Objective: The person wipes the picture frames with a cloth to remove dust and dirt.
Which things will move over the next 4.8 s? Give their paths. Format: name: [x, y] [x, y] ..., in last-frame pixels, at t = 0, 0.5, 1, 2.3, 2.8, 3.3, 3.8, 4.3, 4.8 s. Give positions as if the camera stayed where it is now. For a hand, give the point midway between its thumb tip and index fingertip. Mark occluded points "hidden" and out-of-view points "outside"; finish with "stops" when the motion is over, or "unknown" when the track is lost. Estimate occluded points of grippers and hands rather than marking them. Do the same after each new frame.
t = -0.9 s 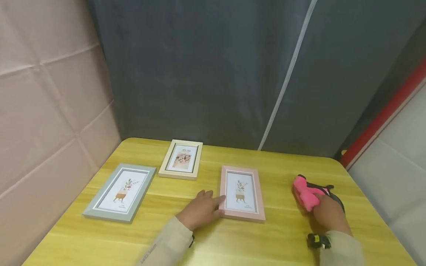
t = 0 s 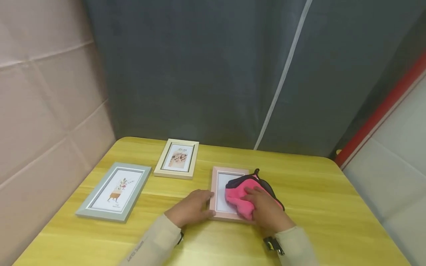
pink cloth with dark trim: [248, 194] [247, 205] [241, 190] [239, 182] [238, 198] [235, 188] [240, 171] [249, 179] [228, 181]
right hand: [247, 206] [248, 220] [239, 203] [236, 191] [240, 214] [235, 199] [242, 178] [243, 187] [224, 192]

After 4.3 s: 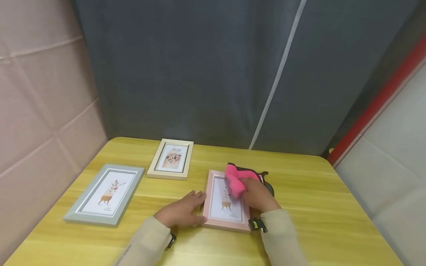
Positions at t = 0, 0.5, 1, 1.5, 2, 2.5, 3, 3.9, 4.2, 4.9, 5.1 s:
pink cloth with dark trim: [244, 180] [223, 181] [240, 180] [221, 182] [236, 182] [219, 183] [218, 210] [215, 206] [218, 204] [218, 189] [219, 208]
right hand: [239, 187] [219, 193] [233, 191] [218, 193] [229, 192] [214, 194] [213, 225] [212, 221] [209, 220] [213, 204] [215, 221]

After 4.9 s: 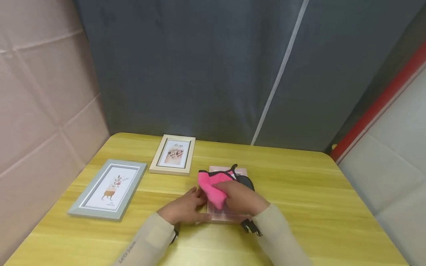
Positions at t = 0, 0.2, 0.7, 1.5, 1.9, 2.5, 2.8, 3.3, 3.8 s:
pink cloth with dark trim: [220, 185] [221, 204] [243, 194] [242, 193] [237, 198] [292, 187] stops
pink picture frame: [228, 194] [229, 193] [230, 194] [231, 193] [231, 194] [231, 194] [231, 195] [238, 178] [249, 160]
right hand: [215, 200] [217, 217] [240, 209] [241, 209] [234, 213] [288, 195] stops

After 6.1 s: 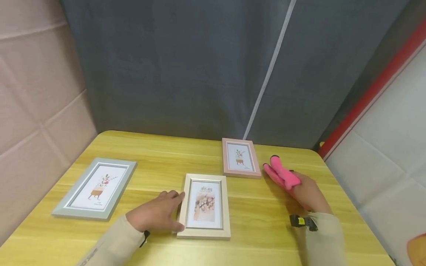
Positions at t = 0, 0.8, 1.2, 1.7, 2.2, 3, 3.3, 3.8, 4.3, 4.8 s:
pink cloth with dark trim: [282, 174] [220, 195] [218, 213] [218, 214] [218, 193] [217, 211] [219, 221] [218, 194] [218, 208] [219, 212]
right hand: [291, 185] [221, 205] [221, 225] [220, 229] [219, 203] [222, 224] [223, 234] [221, 204] [221, 219] [223, 224]

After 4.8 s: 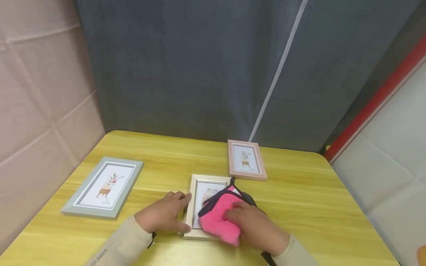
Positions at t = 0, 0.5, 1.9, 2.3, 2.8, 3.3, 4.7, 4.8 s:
pink cloth with dark trim: [225, 214] [225, 192] [225, 191] [224, 210] [225, 214] [230, 182] [224, 182] [222, 182]
right hand: [229, 225] [224, 202] [225, 200] [228, 222] [229, 226] [230, 190] [223, 196] [218, 195]

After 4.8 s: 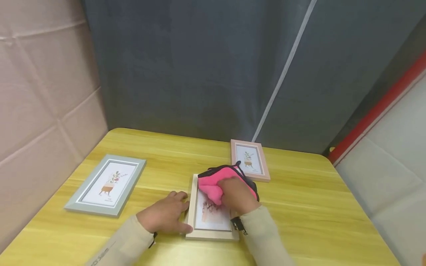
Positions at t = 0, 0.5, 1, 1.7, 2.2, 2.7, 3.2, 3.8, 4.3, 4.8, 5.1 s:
pink cloth with dark trim: [224, 183] [210, 184] [227, 183] [221, 184] [215, 184] [219, 181] [233, 178] [208, 185] [209, 185] [202, 217] [202, 212]
right hand: [220, 196] [211, 194] [223, 196] [220, 197] [212, 195] [219, 191] [231, 186] [209, 192] [209, 195] [199, 230] [194, 228]

